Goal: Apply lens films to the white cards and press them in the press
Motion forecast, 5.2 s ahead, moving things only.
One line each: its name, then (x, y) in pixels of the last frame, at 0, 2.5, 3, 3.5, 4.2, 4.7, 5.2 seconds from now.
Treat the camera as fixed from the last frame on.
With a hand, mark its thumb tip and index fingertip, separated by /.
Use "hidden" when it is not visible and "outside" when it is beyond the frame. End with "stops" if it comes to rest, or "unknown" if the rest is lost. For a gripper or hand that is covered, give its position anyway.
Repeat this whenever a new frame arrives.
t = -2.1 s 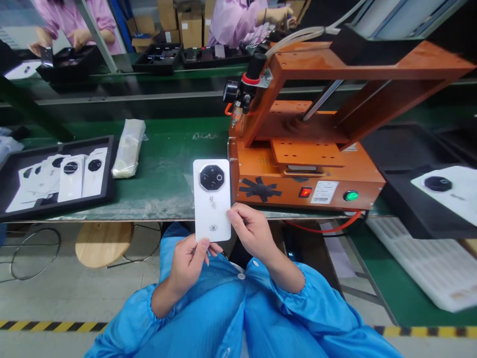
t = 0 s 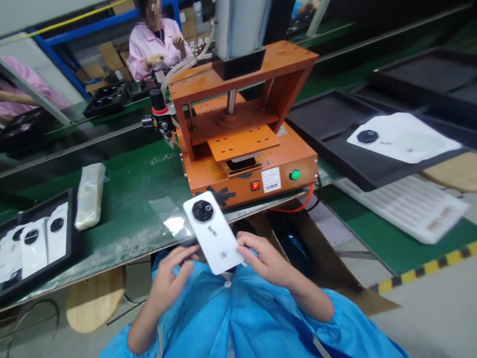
white card with black lens: (213, 233) (296, 225) (239, 171) (239, 162) (231, 157) stops
white card with black lens: (242, 159) (277, 158) (201, 226) (175, 234) (175, 231) (173, 231) (170, 229)
left hand: (232, 253)/(238, 247) (271, 131)/(278, 133) (218, 207)/(224, 214) (193, 225)/(195, 227) stops
right hand: (273, 242)/(279, 254) (366, 207)/(378, 219) (293, 157)/(313, 163) (294, 152)/(302, 156) (276, 161)/(270, 152) unknown

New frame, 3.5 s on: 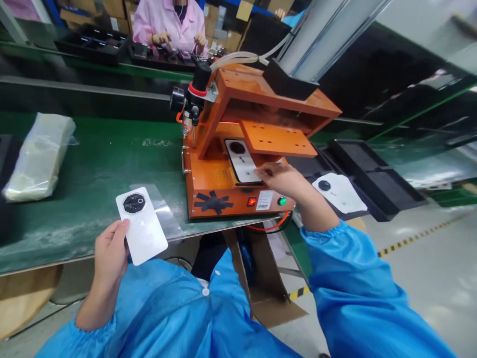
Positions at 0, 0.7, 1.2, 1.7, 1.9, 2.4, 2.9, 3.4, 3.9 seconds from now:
white card with black lens: (243, 161) (240, 153) (242, 152) (243, 151) (252, 145) stops
white card with black lens: (142, 225) (142, 221) (140, 220) (136, 217) (141, 213) (142, 224) (205, 233) (342, 161) (339, 180)
left hand: (171, 217)/(170, 220) (172, 219)/(169, 218) (172, 218)/(169, 218) (169, 218)/(167, 218) (170, 218)/(167, 216) (178, 228)/(174, 225) (234, 238)/(226, 250) (255, 239)/(250, 241) (240, 193)/(218, 180)
right hand: (293, 169)/(298, 174) (278, 171)/(273, 161) unknown

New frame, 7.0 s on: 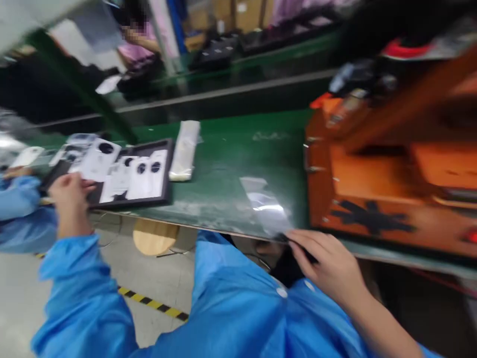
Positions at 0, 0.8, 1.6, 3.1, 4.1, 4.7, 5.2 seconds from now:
white card with black lens: (97, 161) (241, 182) (235, 178) stops
clear plastic film sheet: (266, 207) (266, 207) (303, 193) (281, 195) (276, 188) (268, 188) (269, 194)
left hand: (133, 172)/(135, 174) (251, 196)/(247, 188) (308, 226)/(306, 199) (303, 201)/(302, 205) (310, 218)/(305, 221) (311, 223)/(308, 222) (315, 241)/(313, 210)
right hand: (329, 241)/(322, 235) (345, 249)/(341, 238) (346, 249)/(338, 240) (321, 217)/(338, 218) (321, 221)/(317, 209) (322, 223)/(314, 220) (350, 242)/(347, 245)

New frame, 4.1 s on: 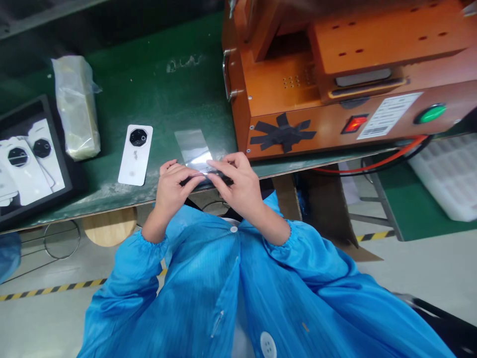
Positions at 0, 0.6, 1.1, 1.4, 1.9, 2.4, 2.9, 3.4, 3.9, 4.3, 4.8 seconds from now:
white card with black lens: (136, 154) (136, 154) (136, 154) (136, 154) (131, 173) (132, 178) (150, 180) stops
clear plastic film sheet: (195, 152) (190, 155) (199, 162) (197, 165) (180, 130) stops
small clear lens film: hidden hidden hidden (220, 168) (173, 157) (153, 178) (143, 155) (160, 162) (159, 161) (158, 160) (155, 162)
left hand: (241, 173)/(240, 176) (243, 177)/(243, 177) (251, 192)/(244, 162) (232, 174)/(234, 158) (188, 171)/(194, 175) (173, 171)/(184, 176) (198, 186)/(189, 171) (199, 188)/(188, 174) (198, 188)/(188, 174) (199, 189)/(188, 175) (201, 191)/(187, 175)
right hand: (250, 171)/(244, 160) (250, 173)/(244, 173) (272, 183)/(270, 187) (264, 167)/(265, 172) (197, 144)/(209, 150) (181, 166)/(196, 168) (180, 140)/(188, 145) (193, 143)/(195, 149) (196, 143)/(196, 149) (197, 143)/(196, 149) (195, 142)/(193, 133)

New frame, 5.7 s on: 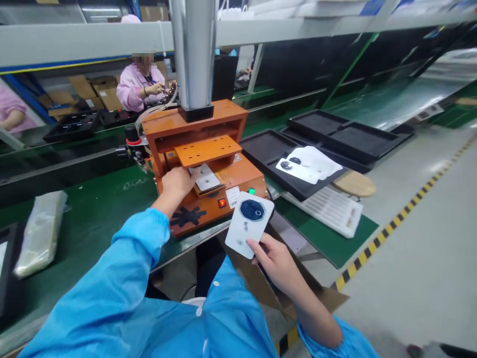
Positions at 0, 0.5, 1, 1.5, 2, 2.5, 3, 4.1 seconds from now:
white card with black lens: (204, 178) (202, 171) (185, 249) (168, 275) (162, 273) (158, 273) (159, 280) (295, 163)
white card with black lens: (249, 225) (253, 183) (205, 175) (206, 180) (212, 180) (213, 179) (210, 177) (209, 171)
left hand: (237, 173)/(227, 177) (238, 158)/(234, 162) (220, 232)/(218, 242) (198, 256)/(207, 263) (190, 255)/(201, 263) (187, 256)/(197, 266) (188, 260)/(197, 267) (233, 237)/(229, 247)
right hand: (283, 235)/(281, 239) (292, 189)/(282, 188) (245, 169)/(247, 170) (233, 172)/(237, 164) (234, 172)/(234, 163) (233, 173)/(235, 171) (240, 166)/(238, 165) (296, 200)/(285, 188)

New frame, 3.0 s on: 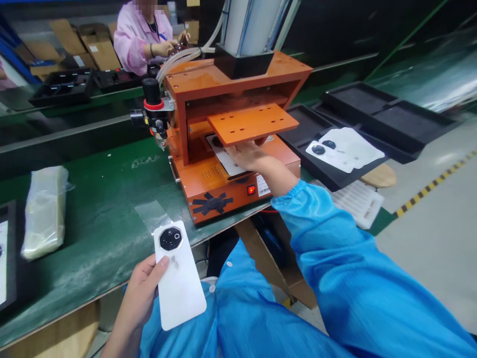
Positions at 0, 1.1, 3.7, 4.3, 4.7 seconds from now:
white card with black lens: (179, 274) (330, 143) hidden hidden hidden
white card with black lens: (227, 156) (259, 182) stops
left hand: (209, 252)/(216, 256) (252, 225)/(247, 234) (207, 249)/(212, 249) (35, 285)/(3, 300) outside
right hand: (261, 144)/(256, 143) (323, 187)/(312, 173) unknown

